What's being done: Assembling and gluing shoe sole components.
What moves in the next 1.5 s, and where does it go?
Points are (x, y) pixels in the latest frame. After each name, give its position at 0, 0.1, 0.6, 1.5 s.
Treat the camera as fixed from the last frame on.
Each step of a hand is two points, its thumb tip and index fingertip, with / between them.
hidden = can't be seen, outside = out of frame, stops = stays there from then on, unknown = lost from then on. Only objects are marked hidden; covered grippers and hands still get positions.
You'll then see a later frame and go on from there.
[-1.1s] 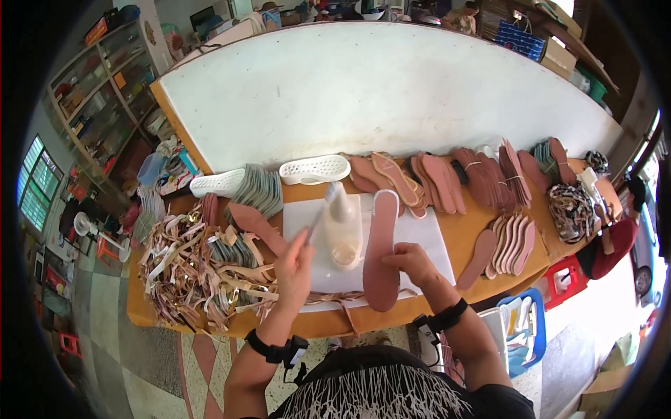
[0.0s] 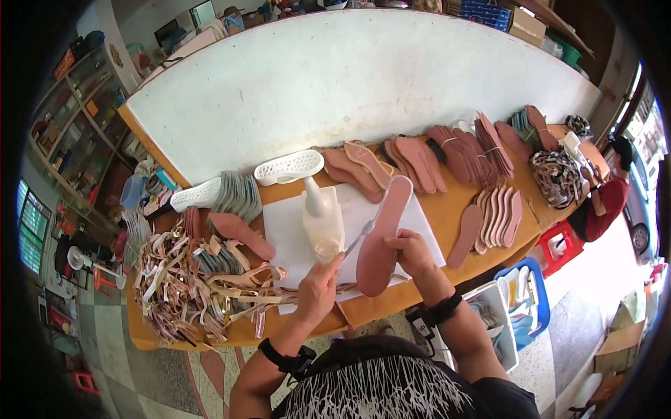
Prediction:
pinkish-brown shoe insole: (384, 237) (387, 234) (395, 226) (403, 224)
glue toothbrush: (354, 243) (354, 246) (349, 248) (345, 257)
left hand: (336, 271)/(341, 255) (335, 275)/(341, 258) (331, 279)/(336, 261) (332, 289)/(335, 271)
right hand: (387, 238)/(385, 235) (389, 233)/(388, 231) (399, 222)/(395, 219) (406, 223)/(407, 222)

